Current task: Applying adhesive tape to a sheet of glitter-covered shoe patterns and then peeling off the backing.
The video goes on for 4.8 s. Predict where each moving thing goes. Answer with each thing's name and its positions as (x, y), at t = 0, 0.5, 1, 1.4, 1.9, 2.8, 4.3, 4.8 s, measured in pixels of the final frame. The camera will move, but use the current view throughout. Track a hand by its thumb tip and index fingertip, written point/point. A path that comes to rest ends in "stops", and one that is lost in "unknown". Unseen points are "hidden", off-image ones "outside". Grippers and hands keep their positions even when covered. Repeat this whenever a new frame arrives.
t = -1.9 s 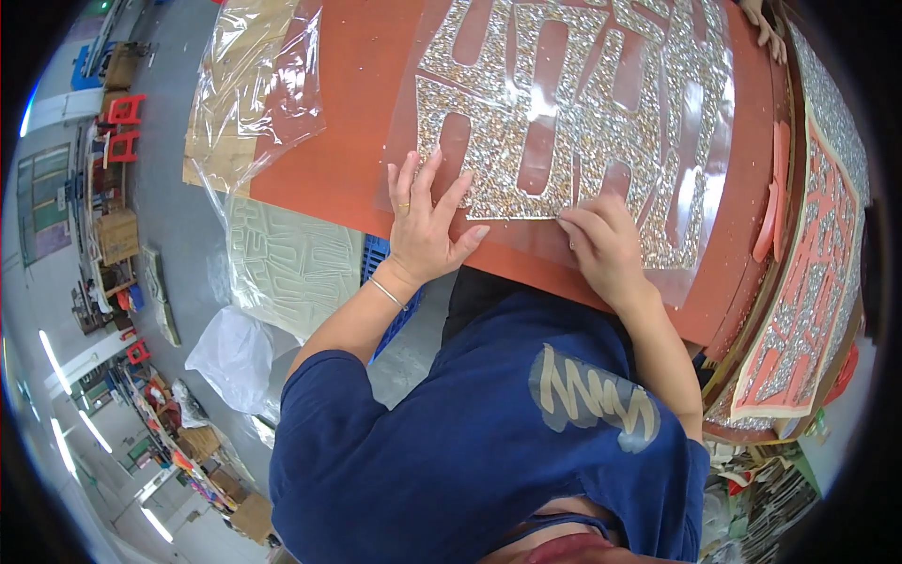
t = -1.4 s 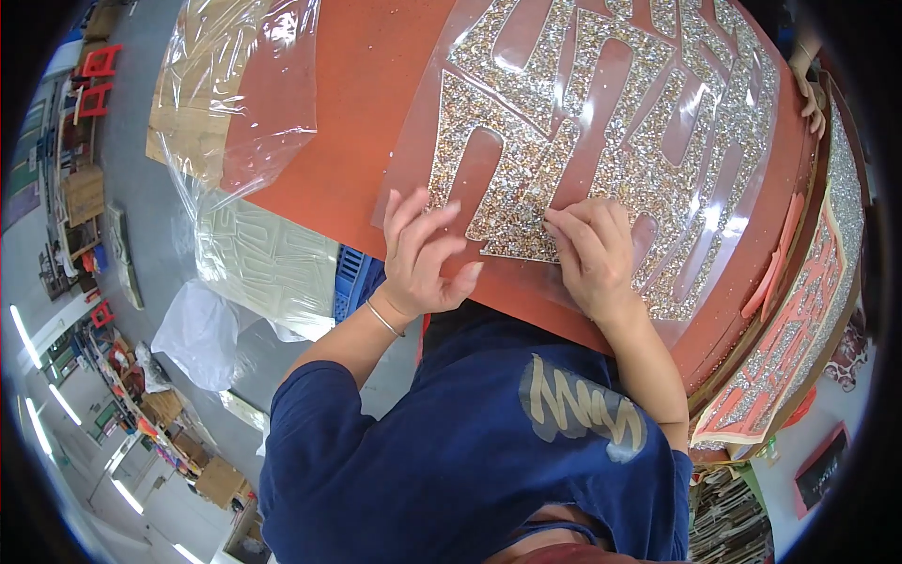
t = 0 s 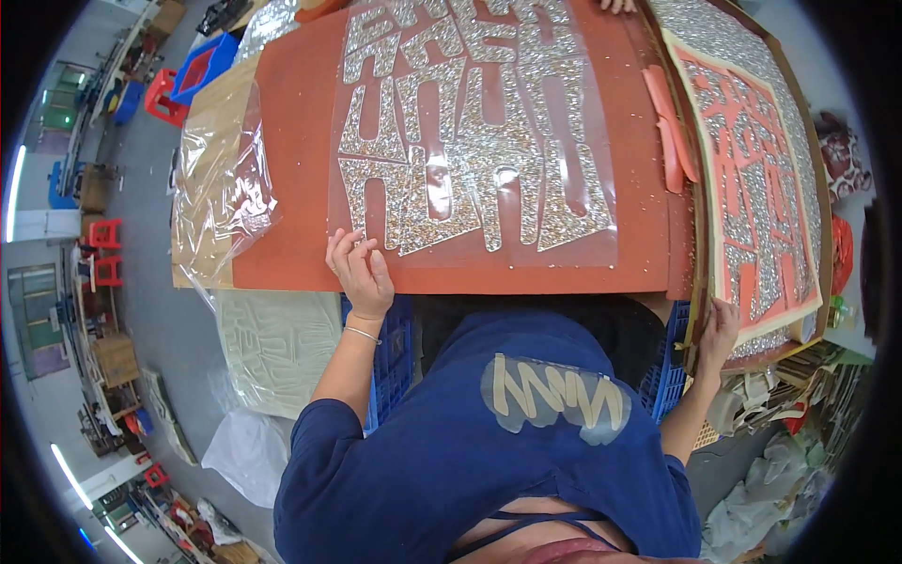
clear adhesive film sheet: (223, 183) (223, 183) (223, 183) (223, 183) (223, 183) (223, 183) (471, 68) (481, 121)
left hand: (377, 253)/(372, 243) (368, 234)/(361, 230) (371, 226)/(362, 226) (374, 228)/(365, 229) (392, 237)/(384, 236) (344, 230)/(341, 225) (373, 119)/(380, 125) (360, 164)/(360, 172)
right hand: (715, 307)/(716, 300) (706, 294)/(709, 294) (710, 300)/(710, 301) (707, 296)/(710, 282) (710, 283)/(712, 279) (521, 241)/(527, 231) (628, 180)/(620, 160) (622, 281)/(614, 256)

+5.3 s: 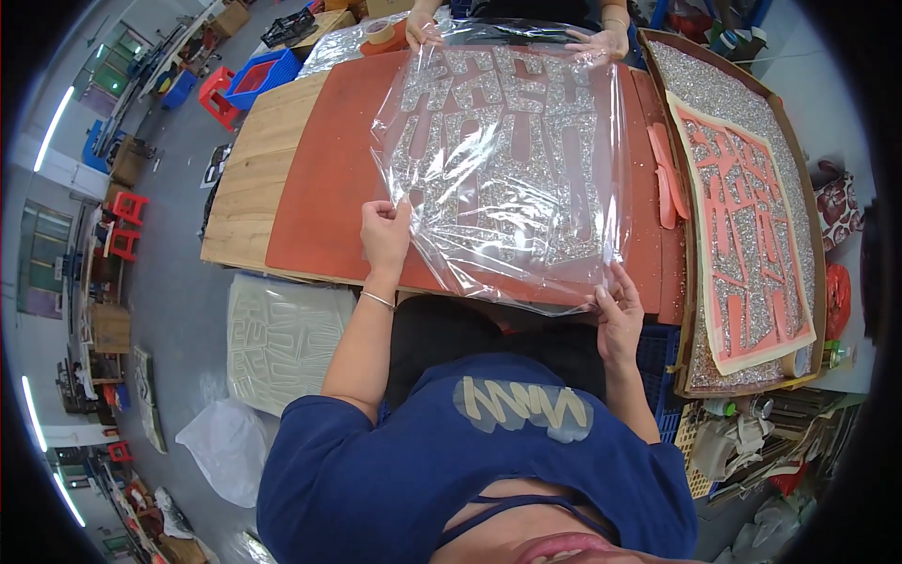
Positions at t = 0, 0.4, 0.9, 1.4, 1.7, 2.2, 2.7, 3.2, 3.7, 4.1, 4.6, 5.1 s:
clear adhesive film sheet: (507, 169) (498, 176) (497, 181) (504, 163) (509, 166) (525, 143) (517, 162) (522, 166) (533, 169) (509, 104) (528, 131) (518, 157)
left hand: (403, 199)/(392, 209) (406, 207)/(401, 218) (401, 226)/(413, 231) (402, 188)/(406, 201) (407, 199)/(410, 213) (407, 153)/(424, 167) (425, 224)/(427, 231) (433, 202)/(433, 194) (413, 258)/(413, 266) (325, 179)/(374, 179) (395, 111)/(420, 128) (404, 212)/(408, 218)
right hand: (606, 288)/(605, 270) (601, 313)/(591, 293) (620, 322)/(614, 313) (619, 290)/(611, 276) (629, 279)/(624, 266) (642, 257)/(637, 246) (668, 277)/(665, 264) (658, 279)/(655, 264) (697, 264)/(697, 248) (672, 211)/(663, 195) (662, 254)/(657, 243) (675, 267)/(671, 256)

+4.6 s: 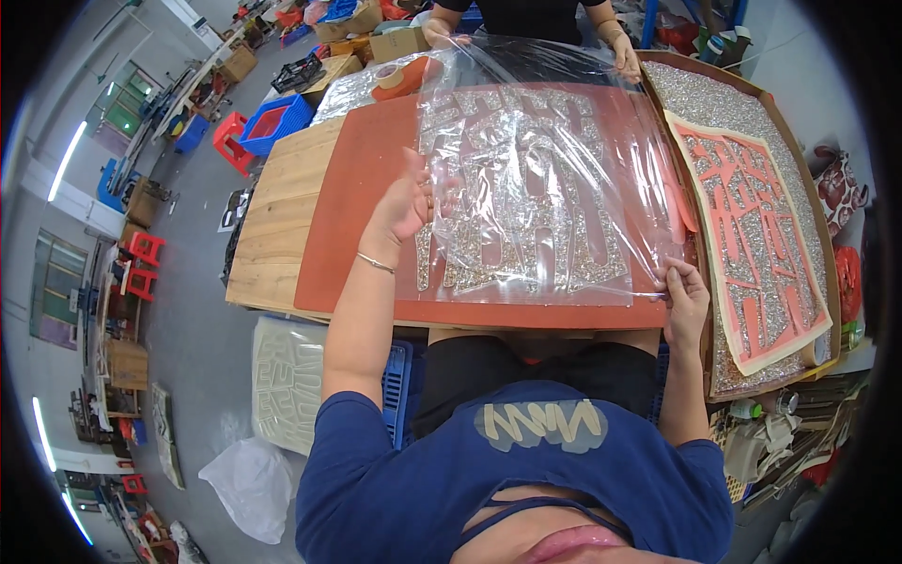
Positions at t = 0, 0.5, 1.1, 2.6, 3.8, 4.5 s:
clear adhesive film sheet: (543, 169) (538, 191) (527, 197) (512, 202) stops
left hand: (417, 157)/(440, 172) (430, 253)/(434, 259) (423, 268)/(425, 260) (390, 282)/(388, 293) (404, 320)/(411, 291) (478, 268)/(451, 234)
right hand: (674, 269)/(668, 260) (687, 279)/(682, 270) (670, 281)/(666, 269) (629, 290)/(625, 280) (593, 307)/(594, 282) (546, 271)/(567, 234)

